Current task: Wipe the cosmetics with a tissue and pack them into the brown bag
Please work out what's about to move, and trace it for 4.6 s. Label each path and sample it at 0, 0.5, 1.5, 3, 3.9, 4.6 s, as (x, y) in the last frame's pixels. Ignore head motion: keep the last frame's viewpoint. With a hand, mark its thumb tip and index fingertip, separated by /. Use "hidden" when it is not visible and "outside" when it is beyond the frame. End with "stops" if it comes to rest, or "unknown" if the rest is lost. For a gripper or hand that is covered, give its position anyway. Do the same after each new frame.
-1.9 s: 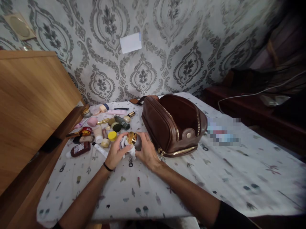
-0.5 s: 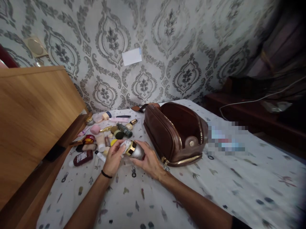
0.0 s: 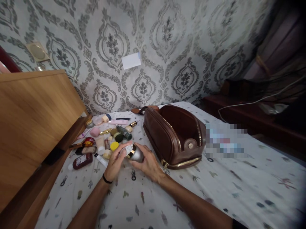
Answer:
frosted jar with gold lid: (136, 153) (134, 159) (131, 161) (133, 154) (129, 156) (136, 151)
white tissue: (128, 150) (127, 156) (123, 153) (119, 153) (120, 145) (129, 151)
left hand: (125, 149)/(131, 144) (133, 154)/(134, 151) (128, 149)/(129, 150) (122, 155)/(124, 145) (123, 144)/(126, 141) (132, 153)/(135, 142)
right hand: (131, 161)/(132, 143) (132, 164)/(130, 148) (131, 167)/(127, 149) (137, 161)/(133, 147) (129, 168)/(130, 149) (140, 143)/(133, 143)

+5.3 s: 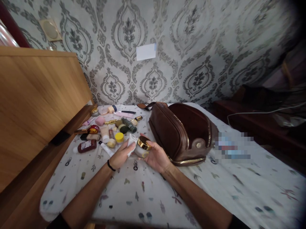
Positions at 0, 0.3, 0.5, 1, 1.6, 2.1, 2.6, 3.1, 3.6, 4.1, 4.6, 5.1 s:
white tissue: (132, 142) (131, 141) (131, 142) (130, 143) (130, 142) (131, 144) (130, 143) (128, 144) (128, 146) (135, 150) (132, 150) (130, 151)
left hand: (136, 142)/(141, 138) (135, 144)/(135, 134) (136, 144)/(138, 134) (135, 146)/(140, 137) (137, 143)/(135, 134) (139, 149)/(142, 139) (141, 147)/(138, 135) (131, 137)/(134, 133) (132, 137)/(138, 136) (144, 155)/(140, 137) (142, 153)/(143, 145) (135, 141)/(139, 142)
right hand: (146, 141)/(138, 134) (146, 137)/(139, 137) (145, 137)/(139, 137) (144, 139)/(138, 140) (141, 140)/(137, 141) (143, 139)/(138, 139) (141, 139)/(137, 141) (141, 140)/(139, 140) (142, 138)/(137, 138) (142, 138)/(137, 142) stops

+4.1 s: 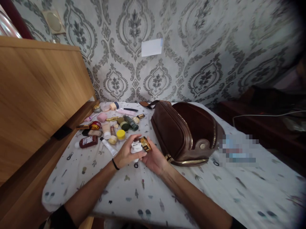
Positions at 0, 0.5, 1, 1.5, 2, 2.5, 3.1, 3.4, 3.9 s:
frosted jar with gold lid: (144, 145) (144, 149) (142, 150) (142, 144) (142, 146) (139, 148) (139, 150) (137, 151) (133, 151)
white tissue: (136, 148) (134, 148) (131, 148) (135, 148) (132, 146) (126, 143) (128, 145) (127, 147) (125, 142)
left hand: (145, 153)/(142, 135) (143, 151)/(145, 143) (137, 139)/(141, 140) (145, 152)/(140, 135) (142, 145)/(141, 141) (132, 135)/(134, 135) (137, 139)/(137, 137) (133, 135)/(139, 139) (130, 132)/(131, 135)
right hand: (144, 136)/(138, 139) (142, 139)/(136, 139) (144, 139)/(137, 138) (142, 137)/(137, 139) (141, 140)/(135, 138) (141, 139)/(138, 140) (139, 140)/(136, 142) (138, 142)/(135, 141) (137, 144)/(134, 144)

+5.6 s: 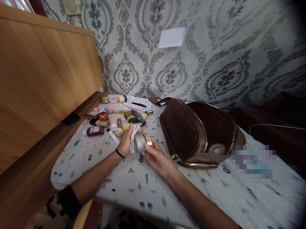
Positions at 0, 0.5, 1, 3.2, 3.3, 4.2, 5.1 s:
frosted jar with gold lid: (142, 142) (151, 139) (156, 143) (169, 120) (184, 110) hidden hidden
white tissue: (134, 135) (145, 141) (152, 150) (172, 156) (172, 156) hidden hidden
left hand: (133, 122)/(142, 125) (152, 147)/(149, 125) (152, 151)/(158, 131) (171, 120)/(166, 107) (189, 111)/(179, 97) (191, 128)/(193, 122) (183, 129)/(192, 123)
right hand: (145, 144)/(144, 137) (152, 134)/(144, 135) (156, 133)/(149, 136) (160, 134)/(154, 129) unknown

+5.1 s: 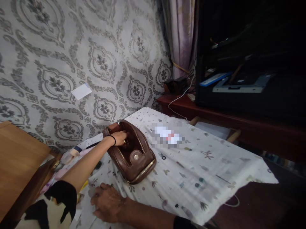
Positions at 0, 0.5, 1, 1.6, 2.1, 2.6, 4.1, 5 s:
white tissue: hidden hidden (99, 180) (93, 191) (89, 193) (48, 208) hidden (68, 194)
small clear jar with pink lid: hidden hidden (66, 158) (66, 158) (66, 158) (66, 158) (72, 156) (82, 178)
left hand: (125, 147)/(130, 137) (112, 121)/(114, 120) (100, 177)/(105, 172) (98, 195)/(102, 176) (93, 195)/(98, 190) (64, 192)/(66, 201) (74, 154)/(73, 152) (85, 187)/(82, 168)
right hand: (91, 217)/(94, 205) (91, 220)/(95, 206) (99, 195)/(92, 194) (97, 177)/(102, 173) (96, 179)/(99, 176) (86, 183)/(91, 180) (88, 185)/(91, 188) (84, 175)/(85, 177)

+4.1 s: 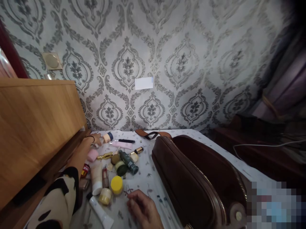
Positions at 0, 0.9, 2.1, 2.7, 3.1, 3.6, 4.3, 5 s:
small clear jar with pink lid: (100, 139) (139, 193) (140, 201) (140, 206) (143, 201) (142, 205) (144, 206) (142, 205)
left hand: (103, 139)/(102, 136) (143, 212)/(141, 177) (141, 203)/(142, 187) (138, 198)/(138, 191) (142, 206)/(138, 186) (140, 201)/(138, 185) (143, 204)/(141, 186) (143, 205)/(140, 186)
right hand: (131, 199)/(126, 201) (152, 196)/(138, 191) (145, 223)/(141, 189) outside/(140, 191) (140, 228)/(142, 186) outside/(140, 186) outside/(143, 188) outside/(141, 187)

